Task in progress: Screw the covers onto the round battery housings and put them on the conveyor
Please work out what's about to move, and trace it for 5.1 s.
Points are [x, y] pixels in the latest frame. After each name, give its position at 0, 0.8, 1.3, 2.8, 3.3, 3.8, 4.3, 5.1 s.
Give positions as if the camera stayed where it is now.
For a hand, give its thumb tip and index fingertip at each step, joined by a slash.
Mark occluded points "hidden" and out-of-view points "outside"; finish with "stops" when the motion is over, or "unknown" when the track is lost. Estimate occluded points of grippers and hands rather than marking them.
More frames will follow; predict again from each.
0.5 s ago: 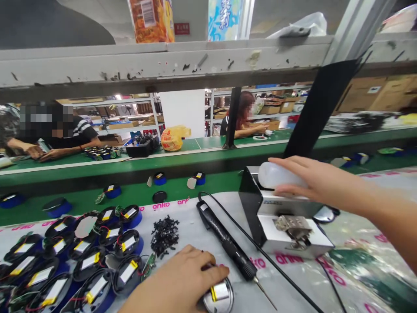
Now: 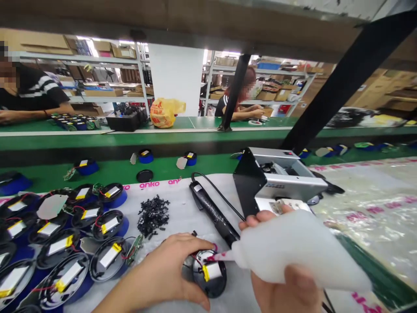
white plastic glue bottle: [296, 250] [335, 187] [358, 150] [289, 161] stops
grey-backed circuit board: hidden hidden [184, 245] [215, 261] [209, 253] [219, 259] [228, 270] [205, 269]
left hand: [211, 309]/[215, 248] [209, 306]/[216, 250] [180, 258]/[201, 236] [194, 234]/[198, 245] [204, 235]/[200, 249] [220, 305]/[216, 241] [220, 252]/[215, 242] [210, 298]/[219, 243]

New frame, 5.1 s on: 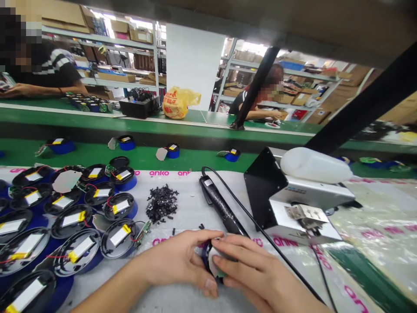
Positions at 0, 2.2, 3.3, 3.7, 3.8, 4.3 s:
round black cover: [119, 162] [150, 151] [254, 269] [254, 268] [251, 269] [222, 261]
right hand: [228, 274]/[212, 262] [142, 154]/[144, 149] [246, 286]/[251, 246] [246, 288]/[252, 240] [244, 288]/[249, 240] [217, 291]/[207, 241]

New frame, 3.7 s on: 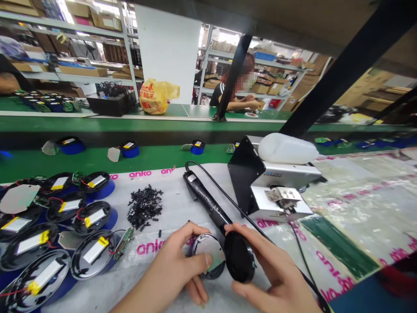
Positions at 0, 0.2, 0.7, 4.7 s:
black electric screwdriver: [207, 202] [207, 202] [207, 202] outside
round blue battery housing: [208, 256] [208, 257] [198, 259] [204, 255]
round black cover: [239, 256] [236, 259] [208, 257] [211, 256]
left hand: [215, 256]/[209, 237] [216, 257]/[209, 238] [192, 271]/[214, 234] [212, 289]/[218, 237]
right hand: [233, 277]/[236, 229] [232, 277]/[233, 230] [205, 288]/[193, 239] outside/[404, 183]

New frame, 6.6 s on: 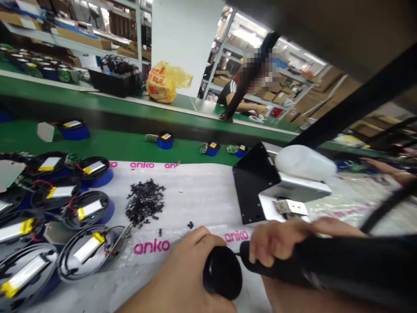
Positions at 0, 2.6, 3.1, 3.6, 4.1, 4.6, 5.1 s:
black electric screwdriver: [329, 263] hidden hidden hidden hidden [205, 192] [207, 201]
round blue battery housing: [218, 273] [217, 261] [219, 275] [27, 114] [24, 125] stops
round blue battery housing: [74, 130] [74, 130] [74, 130] [74, 130] [91, 149] [132, 195] [230, 268]
round black cover: [225, 272] [220, 259] [222, 276] [28, 106] [17, 114] stops
grey-backed circuit board: [46, 131] [46, 131] [46, 131] [46, 131] [104, 184] [148, 224] [182, 254]
left hand: outside/[229, 256] [223, 286]/[224, 238] [220, 295]/[220, 251] [75, 121]/[71, 113] unknown

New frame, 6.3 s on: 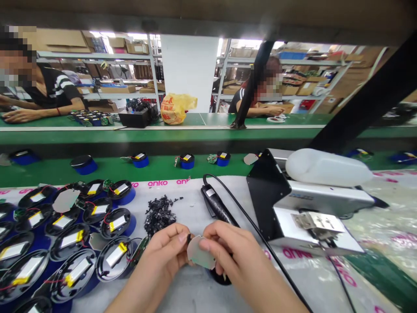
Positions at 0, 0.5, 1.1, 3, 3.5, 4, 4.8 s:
white plastic glue bottle: [326, 168] [326, 168] [326, 168] [360, 304] hidden hidden [317, 167]
round blue battery housing: [222, 272] [222, 272] [222, 272] [222, 272] [222, 272] [222, 272] [217, 260]
grey-backed circuit board: [201, 252] [195, 249] [192, 241] [197, 241] [199, 244] [197, 242] [227, 247]
left hand: [191, 229]/[189, 244] [189, 232]/[187, 243] [189, 233]/[187, 242] [194, 236]/[188, 243] [194, 237]/[189, 245] [198, 246]/[189, 247] [210, 257]/[209, 241]
right hand: [204, 238]/[208, 253] [199, 241]/[205, 255] [198, 239]/[199, 253] outside/[350, 251] unknown

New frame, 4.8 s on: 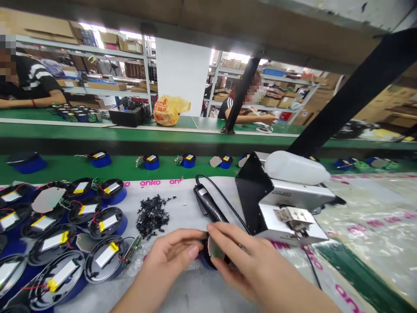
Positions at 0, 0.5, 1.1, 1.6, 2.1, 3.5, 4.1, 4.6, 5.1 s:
round blue battery housing: [211, 252] [207, 263] [208, 262] [200, 264] [211, 263] [217, 262] hidden hidden hidden
round black cover: [320, 208] [320, 208] [320, 208] [320, 208] [320, 208] [320, 208] [320, 208] [321, 206] [351, 299]
grey-backed circuit board: [216, 246] [226, 264] [225, 269] [205, 265] [214, 260] [217, 264] hidden hidden hidden
left hand: [204, 250]/[204, 235] [208, 279]/[211, 240] [218, 254]/[217, 244] [206, 248]/[213, 239] [211, 250]/[214, 239] [222, 253]/[217, 242] unknown
right hand: [222, 255]/[205, 231] [230, 276]/[219, 250] [229, 273]/[216, 248] [213, 272]/[199, 261] [221, 270]/[202, 262] [219, 270]/[207, 258] [319, 200]/[316, 191] [312, 206]/[306, 196] outside/[355, 277]

